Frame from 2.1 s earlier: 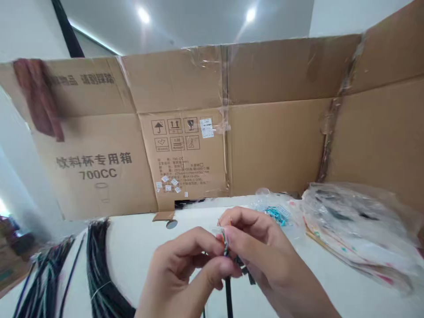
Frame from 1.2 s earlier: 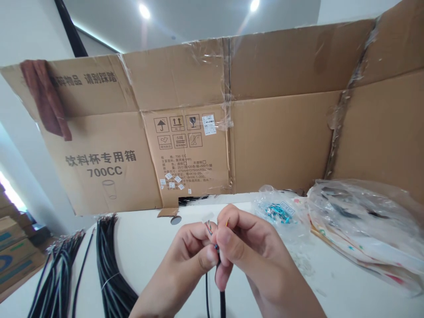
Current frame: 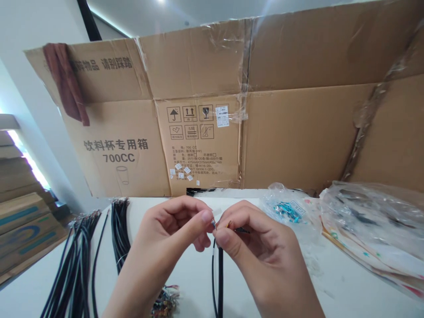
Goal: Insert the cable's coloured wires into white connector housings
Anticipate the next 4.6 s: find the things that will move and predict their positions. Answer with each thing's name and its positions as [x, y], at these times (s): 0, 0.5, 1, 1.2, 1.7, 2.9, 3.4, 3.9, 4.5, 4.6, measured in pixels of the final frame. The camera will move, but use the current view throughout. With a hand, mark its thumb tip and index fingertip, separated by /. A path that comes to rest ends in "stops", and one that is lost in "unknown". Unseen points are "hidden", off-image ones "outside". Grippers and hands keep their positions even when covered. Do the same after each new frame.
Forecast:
black cable with coloured wires: [221, 274] [218, 274] [221, 272] [222, 272] [225, 271] [232, 265] [230, 266] [231, 264] [228, 265] [227, 265]
white connector housing: [211, 215] [211, 217] [216, 217] [218, 215] [221, 222] [218, 205] [216, 202] [215, 200] [213, 204] [214, 203]
left hand: [217, 212]/[214, 219] [216, 212]/[212, 223] [216, 214]/[211, 228] [216, 216]/[211, 226] [219, 215]/[216, 228] [213, 202]/[215, 211] [211, 199]/[213, 207] [206, 193]/[215, 205] [209, 195]/[208, 210] [211, 196]/[208, 212]
right hand: [214, 223]/[218, 249] [212, 224]/[214, 251] [217, 222]/[222, 247] [219, 220]/[226, 244] [223, 215]/[230, 240] [228, 201]/[227, 216] [219, 201]/[219, 212] [219, 202]/[221, 209] [214, 204]/[217, 211] [212, 208]/[215, 210]

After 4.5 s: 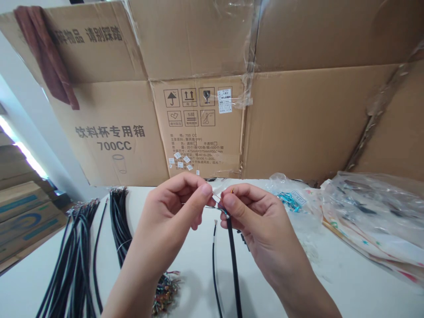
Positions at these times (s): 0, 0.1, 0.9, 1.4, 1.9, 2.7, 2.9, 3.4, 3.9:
black cable with coloured wires: [234, 259] [233, 259] [236, 259] [230, 264] [230, 263] [240, 270] [242, 269] [255, 259] [251, 263]
white connector housing: [216, 192] [217, 191] [220, 194] [216, 196] [217, 198] [228, 206] [229, 206] [234, 205] [236, 206]
left hand: [212, 182]/[210, 199] [214, 183]/[210, 200] [215, 187]/[216, 195] [217, 195]/[211, 204] [218, 195]/[212, 203] [232, 209]/[221, 219] [234, 207]/[227, 210] [237, 204]/[236, 212] [243, 201]/[236, 213]
right hand: [219, 191]/[221, 200] [216, 195]/[218, 198] [221, 193]/[222, 203] [213, 199]/[216, 209] [218, 199]/[223, 211] [225, 219]/[242, 223] [225, 214]/[241, 221] [228, 218]/[255, 219] [238, 222]/[254, 220]

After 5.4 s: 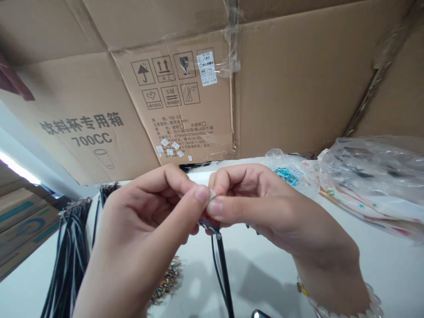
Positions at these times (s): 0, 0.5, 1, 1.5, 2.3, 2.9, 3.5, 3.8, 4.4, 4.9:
black cable with coloured wires: [224, 267] [220, 271] [222, 267] [223, 267] [209, 267] [212, 264] [224, 240] [231, 229] [211, 256] [203, 256]
white connector housing: [211, 193] [211, 191] [212, 183] [211, 182] [198, 178] [203, 175] [209, 171] [213, 172] [203, 175] [194, 173]
left hand: [218, 188]/[204, 211] [214, 186]/[203, 213] [205, 182]/[207, 193] [214, 191]/[209, 193] [205, 182]/[200, 189] [206, 182]/[201, 185] [205, 176]/[209, 182] [216, 172]/[220, 179] [205, 174]/[204, 184] [196, 173]/[193, 183]
right hand: [198, 222]/[226, 217] [193, 235]/[220, 219] [202, 216]/[222, 204] [200, 205]/[219, 205] [196, 197]/[206, 202] [196, 193]/[207, 204] [211, 176]/[222, 198] [218, 163]/[230, 195] [201, 190]/[212, 194] [195, 183]/[209, 196]

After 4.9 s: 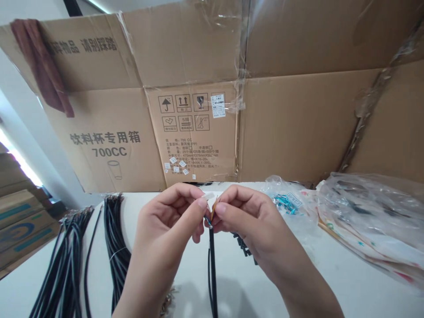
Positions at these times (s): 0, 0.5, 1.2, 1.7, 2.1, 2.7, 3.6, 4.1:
left hand: [210, 196]/[207, 204] [207, 194]/[205, 201] [203, 192]/[203, 200] [204, 195]/[204, 204] [207, 194]/[205, 197] [205, 194]/[201, 201] [201, 195]/[198, 207] [205, 200]/[200, 210]
right hand: [211, 205]/[218, 216] [210, 188]/[212, 214] [205, 203]/[211, 212] [211, 195]/[214, 212] [207, 197]/[217, 209] [202, 208]/[209, 209] [204, 206]/[207, 209] [203, 211]/[208, 220]

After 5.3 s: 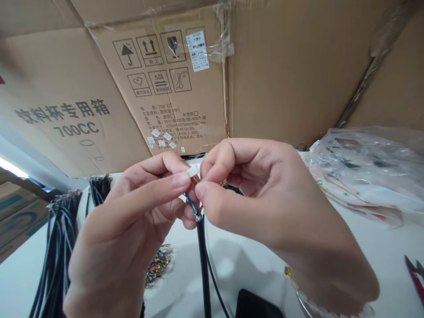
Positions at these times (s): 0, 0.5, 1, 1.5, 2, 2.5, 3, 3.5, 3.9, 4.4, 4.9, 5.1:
black cable with coloured wires: [204, 259] [205, 259] [199, 261] [193, 265] [190, 266] [186, 268] [188, 267] [190, 269] [190, 268] [178, 270] stops
left hand: [194, 174]/[187, 185] [200, 174]/[193, 189] [201, 175]/[191, 183] [195, 159]/[185, 173] [196, 183]/[184, 196] [193, 177]/[183, 197] [193, 176]/[181, 194] [197, 176]/[181, 199] [196, 178]/[186, 194] [191, 182]/[178, 192] [187, 175]/[177, 181] [185, 175]/[176, 181]
right hand: [182, 205]/[217, 201] [187, 183]/[216, 202] unknown

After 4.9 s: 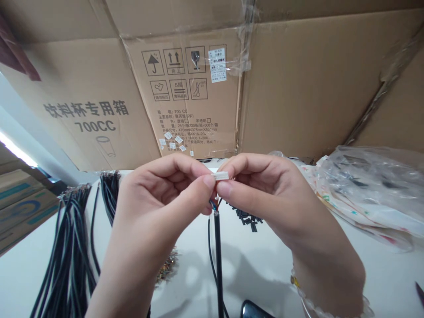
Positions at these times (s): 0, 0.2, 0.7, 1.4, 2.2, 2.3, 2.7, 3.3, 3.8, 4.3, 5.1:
black cable with coloured wires: [219, 258] [218, 257] [220, 257] [217, 264] [216, 261] [216, 263] [210, 267] [199, 274] [202, 268] [204, 267] [202, 265]
white connector housing: [221, 176] [222, 174] [223, 175] [223, 177] [223, 176] [223, 176] [214, 186] [199, 199] [205, 186] [207, 182] [208, 183]
left hand: [220, 177]/[216, 182] [218, 177]/[215, 182] [218, 175]/[216, 181] [219, 175]/[218, 182] [221, 175]/[217, 183] [223, 176]/[217, 182] [216, 178]/[216, 186] [199, 195]/[197, 210] [208, 183]/[205, 197] [214, 180]/[210, 192] [212, 183]/[207, 193]
right hand: [207, 201]/[219, 189] [208, 201]/[222, 193] [207, 203]/[222, 195] [205, 205]/[221, 193] [205, 206]/[221, 192] [206, 206]/[222, 193] [198, 209]/[216, 206] [190, 223]/[203, 215] [191, 216]/[208, 206] [194, 212]/[211, 205] [194, 205]/[214, 206]

